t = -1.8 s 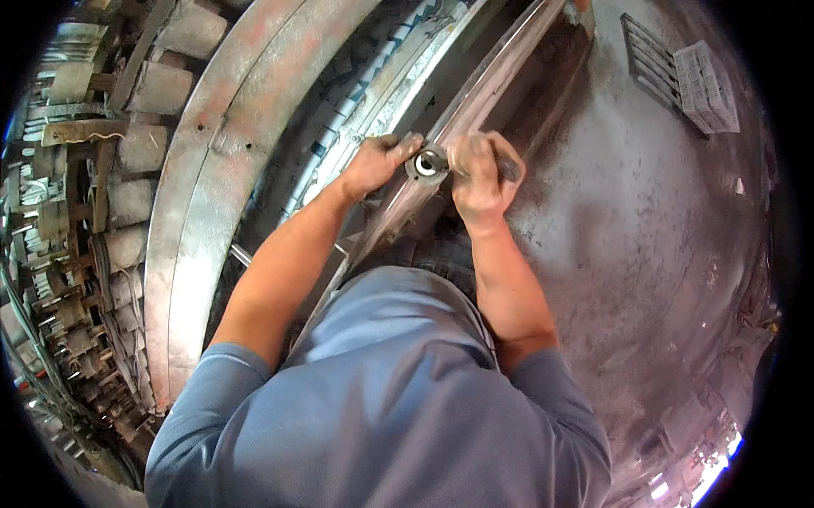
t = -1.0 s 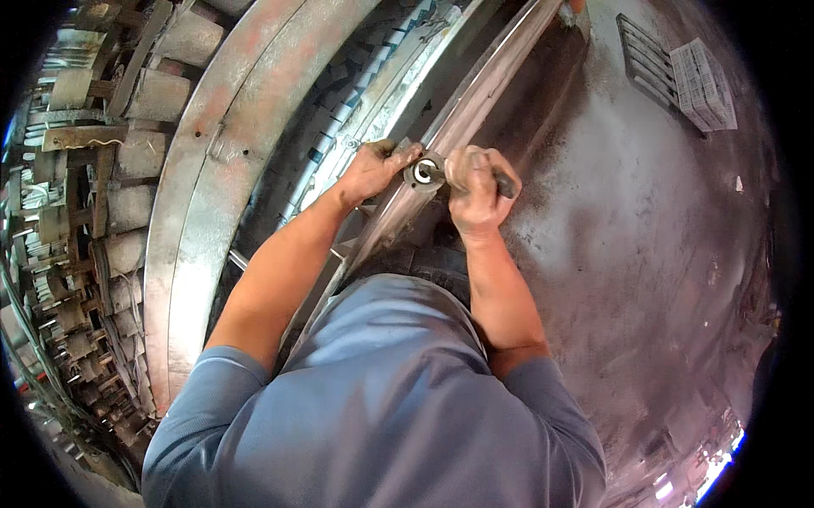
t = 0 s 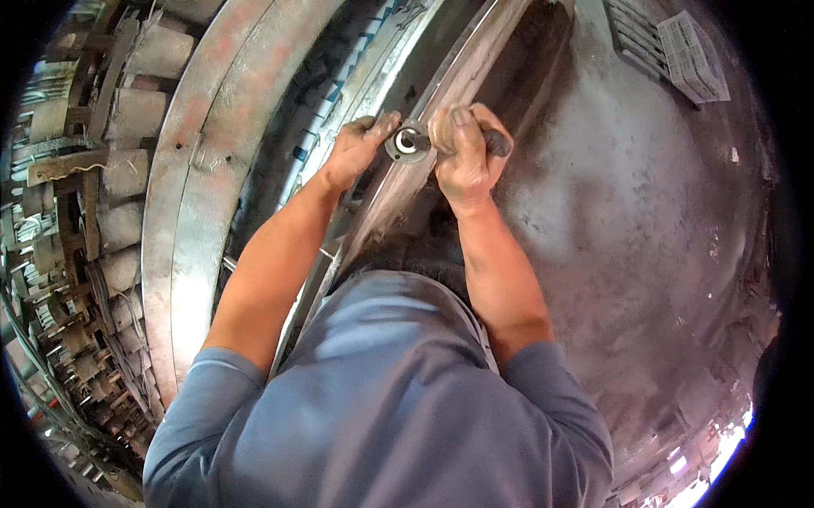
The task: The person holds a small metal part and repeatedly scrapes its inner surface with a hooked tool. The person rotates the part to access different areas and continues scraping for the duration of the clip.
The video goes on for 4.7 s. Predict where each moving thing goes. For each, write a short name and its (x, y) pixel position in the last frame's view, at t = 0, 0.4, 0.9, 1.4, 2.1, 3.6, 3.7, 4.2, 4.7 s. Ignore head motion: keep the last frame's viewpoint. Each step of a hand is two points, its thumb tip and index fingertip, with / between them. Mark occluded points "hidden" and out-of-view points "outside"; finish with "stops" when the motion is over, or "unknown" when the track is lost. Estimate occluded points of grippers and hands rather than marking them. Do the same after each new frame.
dark combination wrench: (466, 142) (465, 150) (481, 153) (467, 145) (469, 156) (525, 185) (521, 215) (433, 221) (460, 205)
left hand: (396, 118)/(391, 134) (397, 121)/(391, 136) (396, 123)/(388, 134) (405, 123)/(384, 130) (409, 141)/(381, 145) (393, 124)/(382, 127) (393, 122)/(387, 140) (387, 117)/(389, 140) (408, 114)/(393, 136)
right hand: (452, 124)/(444, 130) (446, 149)/(442, 142) (450, 130)/(441, 133) (449, 132)/(443, 139) (451, 160)/(446, 155) (562, 156)/(542, 185) (557, 176)/(549, 207) (441, 241)/(443, 226) (463, 224)/(466, 205)

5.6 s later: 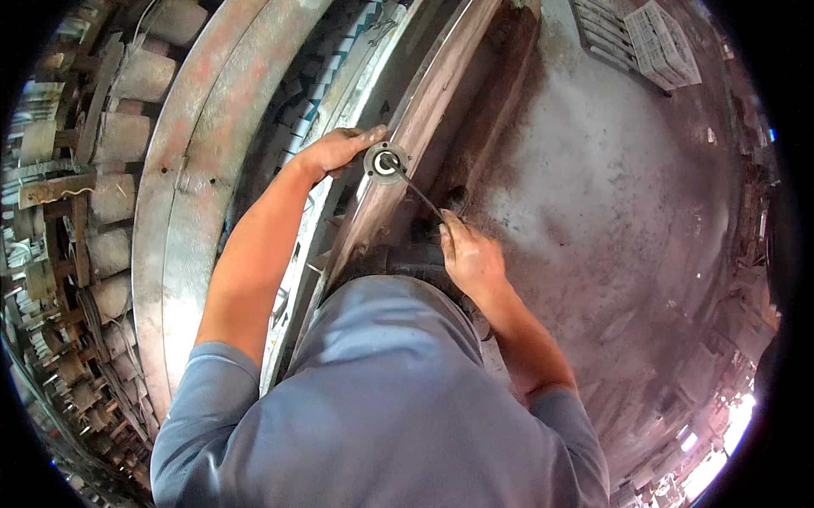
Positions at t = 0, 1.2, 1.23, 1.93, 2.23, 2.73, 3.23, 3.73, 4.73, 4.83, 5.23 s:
round flanged metal housing: (385, 163) (380, 159) (380, 158) (384, 168) (382, 169) (365, 161) (377, 167) (376, 175) (380, 172) (377, 176) (372, 175)
dark combination wrench: (438, 213) (499, 187) (502, 186) (469, 178) (429, 176) (416, 167) (429, 104) (412, 114) (403, 122) stops
white seal ring: (385, 163) (381, 160) (380, 158) (384, 169) (382, 169) (366, 161) (380, 171) (382, 180) (383, 175) (380, 180) (371, 177)
slim flat metal tool: hidden (338, 182) (338, 182) (339, 190) (339, 195) (329, 198) (340, 197) (345, 199) (349, 204) (345, 207) (331, 201)
left hand: (384, 126)/(375, 149) (365, 151)/(363, 156) (364, 151)/(362, 156) (369, 170)/(361, 154) (367, 168)/(361, 154) (352, 162)/(349, 146) (382, 189)/(367, 142) (385, 194)/(376, 150) (383, 189)/(376, 156) (380, 193)/(373, 158) (369, 188)/(363, 154)
right hand: (446, 230)/(446, 210) (477, 188)/(473, 191) (480, 181)/(476, 192) (476, 140)/(464, 168) (412, 174)/(412, 171) (390, 169)/(396, 157) (432, 73)/(430, 104) (391, 103)/(386, 116) (392, 65)/(389, 87) (393, 70)/(390, 91) (403, 65)/(395, 84)

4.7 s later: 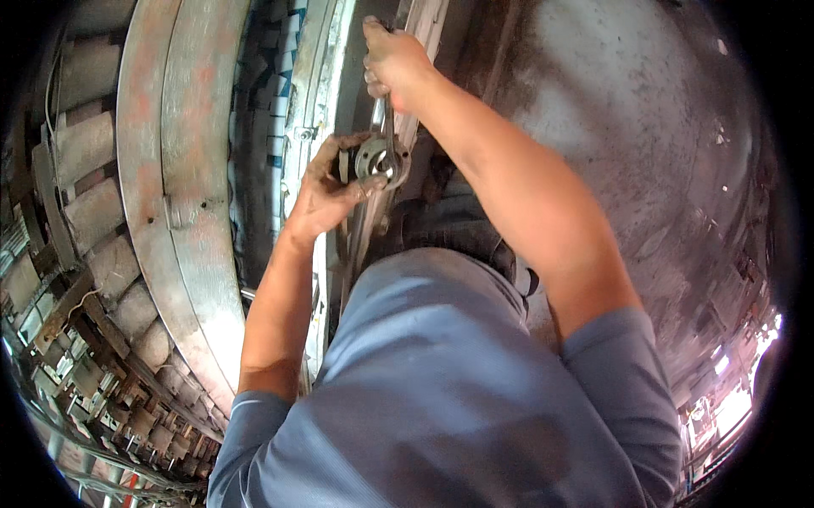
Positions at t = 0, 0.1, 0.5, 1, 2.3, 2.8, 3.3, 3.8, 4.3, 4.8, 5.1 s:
dark combination wrench: (392, 89) (389, 95) (385, 92) (386, 96) (439, 167) (439, 151) (442, 182) (405, 169) (409, 174) (395, 199) (391, 193)
white seal ring: (382, 164) (380, 170) (369, 165) (368, 163) (407, 167) (417, 164) (421, 194) (373, 175) stops
slim flat metal tool: (351, 210) (348, 213) (331, 207) (331, 207) (328, 204) (330, 207) (336, 206) stops
left hand: (385, 182)/(369, 141) (384, 188)/(366, 144) (369, 183)/(353, 138) (372, 184)/(357, 133) (349, 162)/(343, 127) (348, 176)/(342, 147) (346, 192)/(357, 184) (363, 199)/(360, 175) (367, 190)/(364, 177) (364, 181)/(361, 174) (364, 179)/(360, 175)
right hand: (358, 23)/(362, 50) (361, 29)/(364, 55) (371, 20)/(368, 47) (366, 19)/(356, 48) (414, 169)/(417, 153) (422, 166)/(416, 145) (424, 195)/(423, 171) (378, 186)/(387, 156) (387, 185)/(394, 163) (378, 205)/(380, 168) (377, 202)/(377, 164)

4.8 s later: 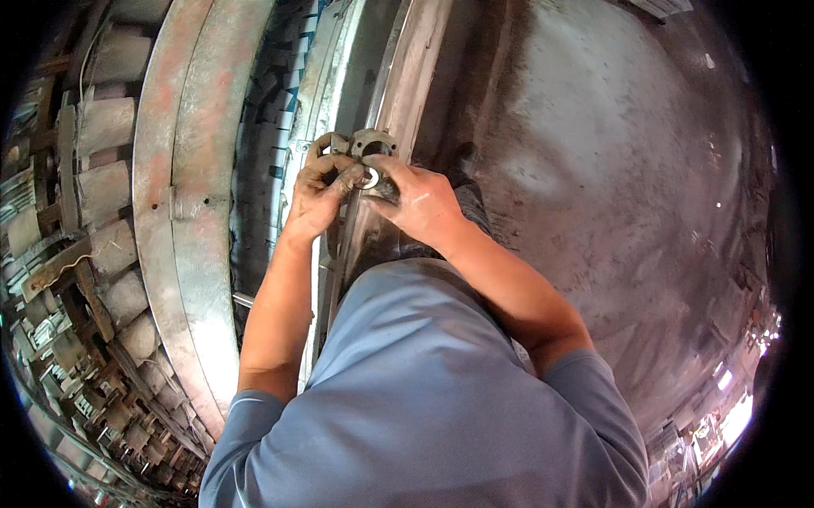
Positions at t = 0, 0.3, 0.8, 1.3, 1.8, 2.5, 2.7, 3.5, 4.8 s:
dark combination wrench: (388, 190) (384, 187) (404, 166) (396, 165) (396, 168) (414, 155) (411, 155) (423, 170) (419, 181)
white seal ring: (369, 177) (367, 175) (383, 156) (373, 156) (374, 157) (366, 158) stops
left hand: (360, 176)/(357, 171) (360, 174)/(356, 171) (353, 179)/(348, 162) (355, 175)/(342, 161) (360, 164)/(341, 161) (365, 164)/(349, 132) (370, 162)/(355, 135) (359, 159)/(354, 136) (369, 162)/(351, 134)
right hand: (372, 197)/(375, 161) (371, 196)/(372, 158) (390, 177)/(397, 142) (382, 178)/(383, 143) (379, 178)/(383, 142) (378, 158)/(383, 145) (373, 159)/(380, 149) (368, 146)/(374, 144) (376, 143)/(372, 141)

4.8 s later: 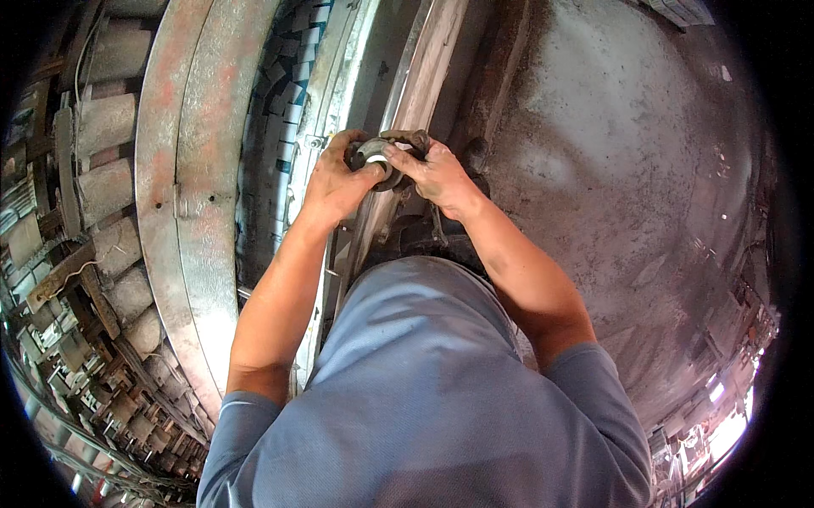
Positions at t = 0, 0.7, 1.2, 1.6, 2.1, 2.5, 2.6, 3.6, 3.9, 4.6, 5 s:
dark combination wrench: (430, 190) (442, 210) (409, 181) (407, 177) (403, 169) (402, 169) (399, 172) (407, 175) (368, 127) (365, 124) (370, 119)
left hand: (379, 168)/(361, 136) (384, 171)/(366, 141) (373, 173)/(361, 146) (377, 175)/(369, 151) (376, 173)/(368, 149) (375, 174)/(367, 146) (375, 176)/(368, 147) (372, 176)/(364, 148) (370, 176)/(366, 142) (366, 185)/(352, 133) (371, 177)/(359, 140)
right hand: (387, 150)/(383, 146) (436, 224)/(434, 218) (419, 203)/(427, 195) (417, 202)/(427, 195) (413, 195)/(428, 195) (411, 194)/(427, 195) (409, 195)/(425, 194) (400, 193)/(423, 180) (382, 170)/(399, 151) stops

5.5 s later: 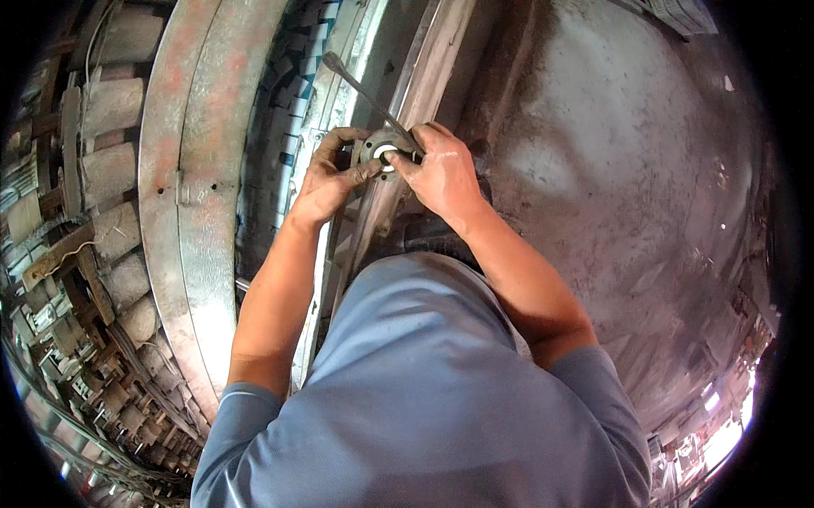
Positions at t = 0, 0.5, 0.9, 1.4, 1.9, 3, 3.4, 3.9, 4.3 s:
dark combination wrench: (380, 110) (396, 96) (406, 95) (423, 89) (430, 99) (375, 119) (378, 120) (378, 117) (390, 111)
white seal ring: (385, 157) (383, 152) (383, 147) (390, 142) stops
left hand: (380, 166)/(367, 137) (362, 158)/(355, 135) (352, 157)/(329, 133) (379, 153)/(363, 149) (386, 145)/(379, 140) (390, 162)/(369, 146) (388, 161)/(372, 146) (388, 156)/(371, 140) (393, 155)/(381, 138)

